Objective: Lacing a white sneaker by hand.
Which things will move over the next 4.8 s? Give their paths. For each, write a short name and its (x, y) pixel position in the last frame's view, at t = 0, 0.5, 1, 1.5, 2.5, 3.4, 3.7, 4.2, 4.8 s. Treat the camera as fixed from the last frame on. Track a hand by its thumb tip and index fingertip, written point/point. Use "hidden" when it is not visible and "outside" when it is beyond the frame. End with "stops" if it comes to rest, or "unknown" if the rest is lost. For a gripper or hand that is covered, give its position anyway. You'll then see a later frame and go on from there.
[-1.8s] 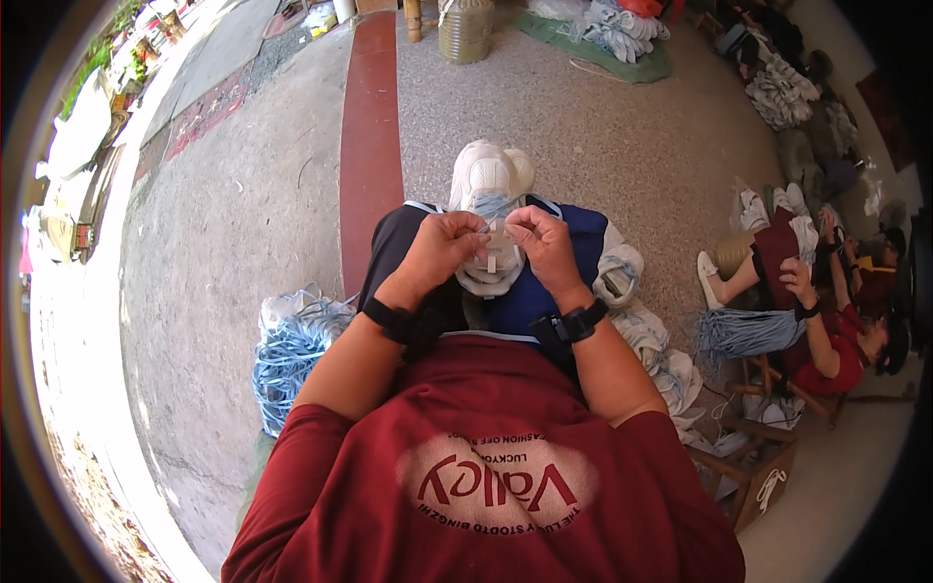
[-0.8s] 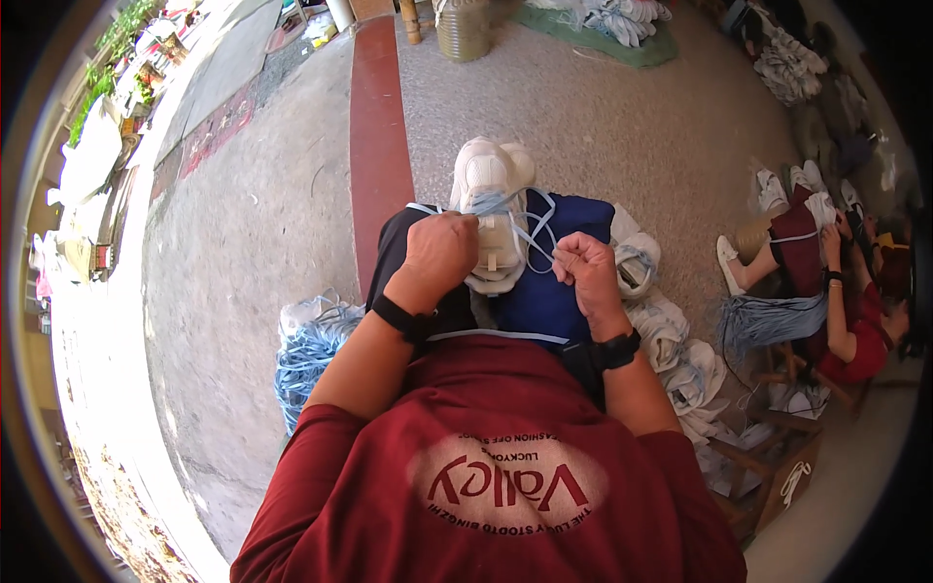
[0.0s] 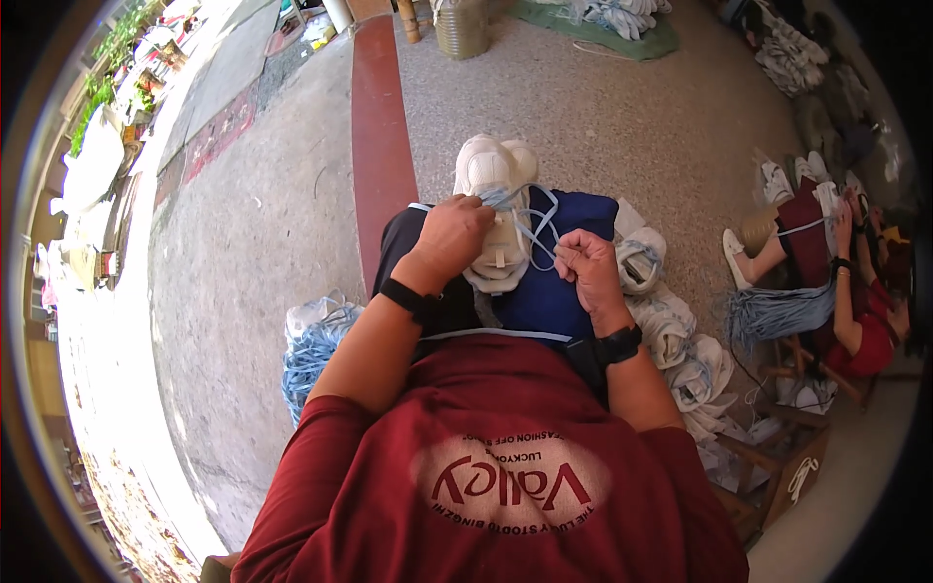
left hand: (481, 224)/(483, 223) (489, 222)/(494, 215) (530, 253)/(529, 246) (491, 316)/(487, 317) (474, 229)/(471, 228) (453, 182)/(455, 193) (241, 289)/(243, 302) (463, 222)/(456, 212) (474, 208)/(474, 212)
right hand: (557, 247)/(559, 251) (560, 245)/(560, 249) (544, 223)/(545, 227) (519, 224)/(517, 225) (503, 210)/(506, 213) (528, 224)/(530, 228) (727, 269)/(731, 276) (534, 222)/(535, 206) (518, 231)/(528, 227)

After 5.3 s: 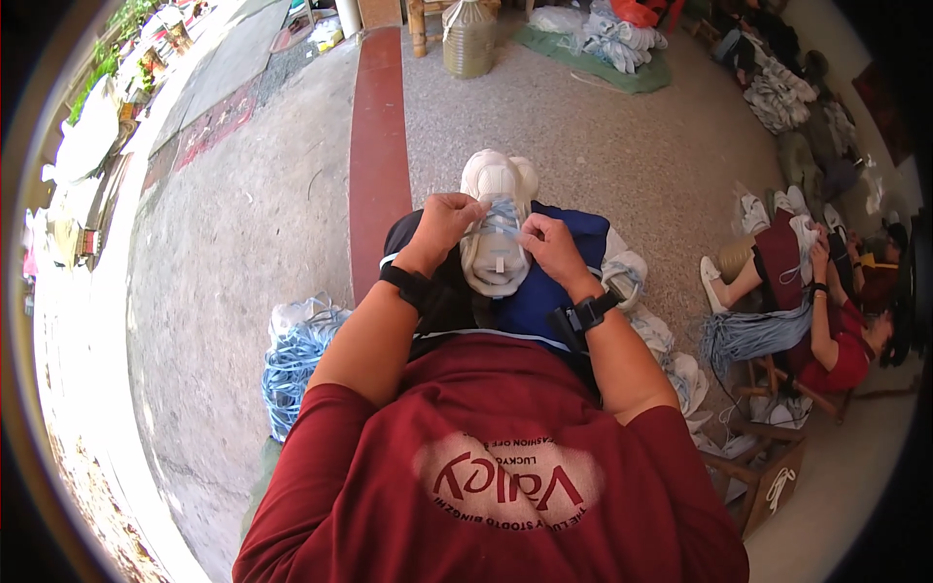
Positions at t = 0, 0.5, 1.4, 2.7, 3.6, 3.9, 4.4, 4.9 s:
left hand: (482, 207)/(478, 214) (471, 214)/(458, 222) (461, 275)/(454, 271) (260, 354)/(259, 356) (459, 236)/(450, 242) (457, 236)/(449, 242) (490, 251)/(486, 254) (514, 239)/(511, 235)
right hand: (517, 238)/(526, 240) (532, 233)/(539, 225) (583, 260)/(596, 264) (692, 390)/(691, 395) (526, 224)/(535, 226) (519, 223)/(528, 227) (515, 237)/(522, 230) (523, 228)/(523, 227)

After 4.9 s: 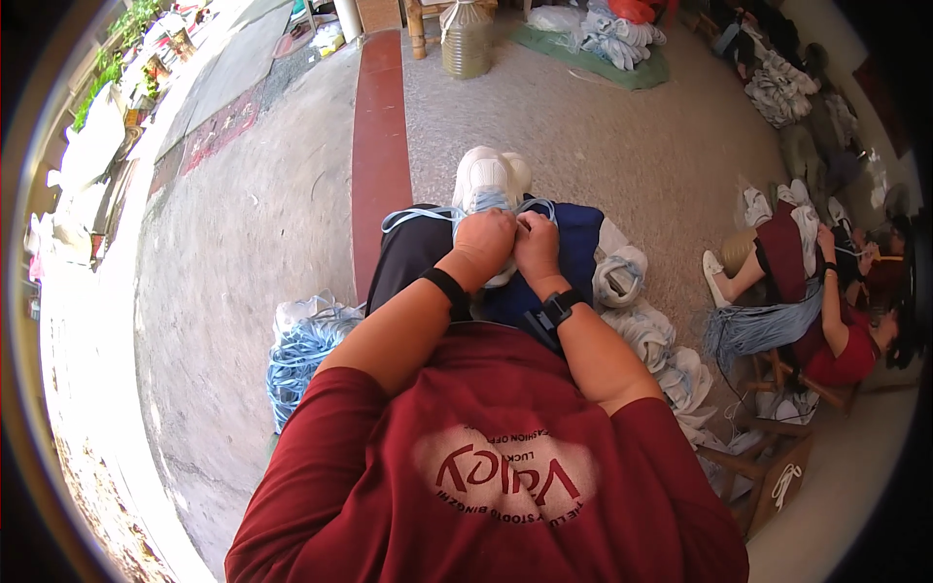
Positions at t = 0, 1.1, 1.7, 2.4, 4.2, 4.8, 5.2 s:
left hand: (506, 232)/(504, 228) (468, 218)/(468, 213) (471, 219)/(466, 215) (475, 235)/(468, 229) (467, 216)/(464, 218) (452, 207)/(451, 205) (486, 210)/(481, 218)
right hand: (515, 222)/(515, 221) (485, 234)/(484, 222) (483, 231)/(484, 220) (481, 230)/(483, 226) (516, 219)/(512, 219) (507, 207)/(515, 221) (526, 216)/(536, 226)

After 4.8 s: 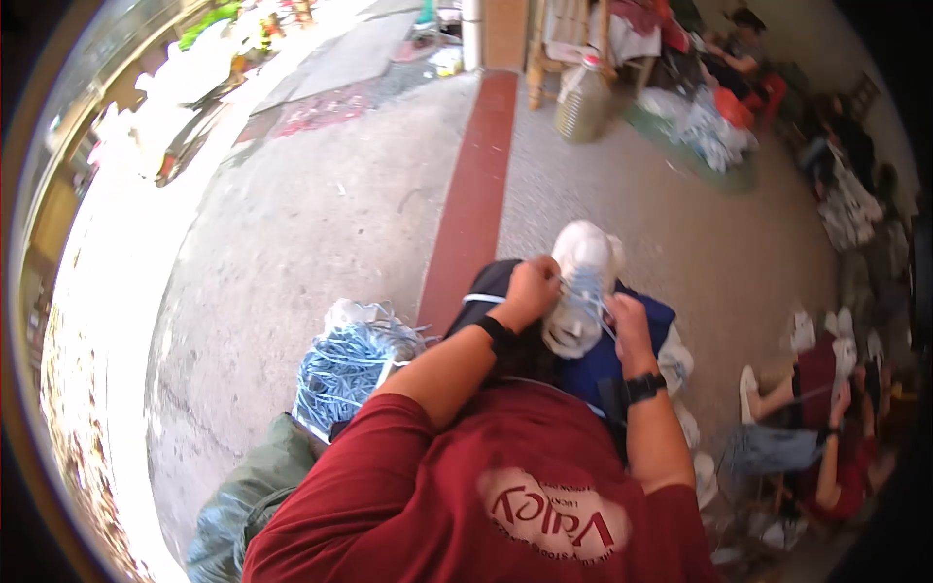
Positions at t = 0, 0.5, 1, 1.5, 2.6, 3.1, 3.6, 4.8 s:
light blue shoelace: (583, 287) (601, 291) (600, 290) (597, 291) (601, 294) (595, 287) stops
left hand: (560, 273)/(559, 270) (588, 286)/(579, 292) (537, 264)/(531, 266) (473, 292)/(471, 289) (481, 309)/(478, 315) (565, 296)/(557, 297) (558, 300)/(550, 300) (567, 297)/(560, 291)
right hand: (609, 291)/(611, 306) (619, 304)/(625, 316) (700, 334)/(703, 331) (700, 385)/(703, 385) (684, 414)/(687, 412) (614, 308)/(621, 316) (610, 309)/(615, 315) (611, 317)/(613, 322)

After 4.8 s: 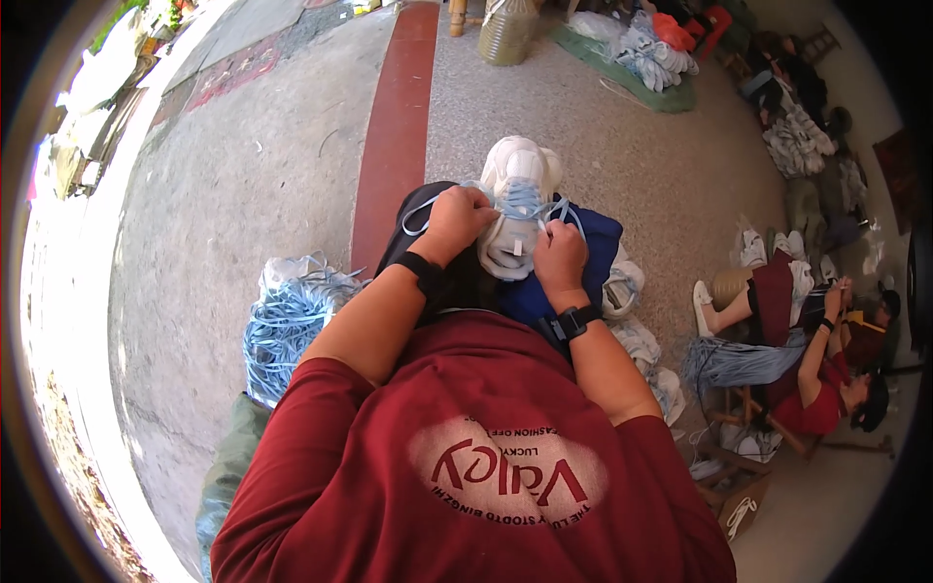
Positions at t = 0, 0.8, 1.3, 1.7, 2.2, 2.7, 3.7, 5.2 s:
left hand: (492, 215)/(484, 210) (495, 229)/(487, 220) (490, 220)/(489, 214) (486, 221)/(487, 219) (486, 225)/(479, 222) (525, 237)/(522, 234) (336, 261)/(330, 259) (491, 278)/(486, 278)
right hand: (544, 230)/(547, 235) (504, 226)/(506, 222) (498, 223)/(501, 220) (496, 222)/(500, 221) (521, 295)/(526, 294) (568, 279)/(569, 283) (632, 320)/(637, 316) (566, 267)/(570, 270)

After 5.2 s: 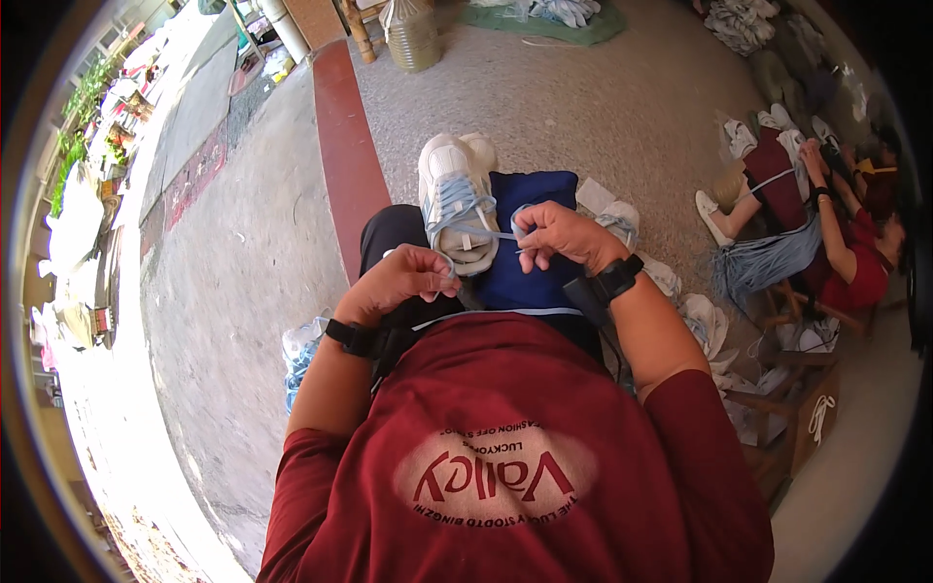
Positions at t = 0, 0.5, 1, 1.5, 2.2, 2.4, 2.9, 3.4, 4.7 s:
left hand: (450, 280)/(448, 281) (483, 266)/(482, 269) (478, 249)/(475, 252) (473, 248)/(472, 248) (472, 242)/(477, 239) (472, 231)/(475, 224) (480, 228)/(473, 231) (336, 230)/(338, 236) (431, 218)/(427, 223)
right hand: (522, 240)/(528, 241) (498, 242)/(496, 244) (499, 199)/(508, 209) (491, 211)/(497, 217) (493, 207)/(495, 212) (489, 220)/(494, 222) (494, 222)/(498, 224) (459, 236)/(455, 232) (466, 243)/(455, 226)

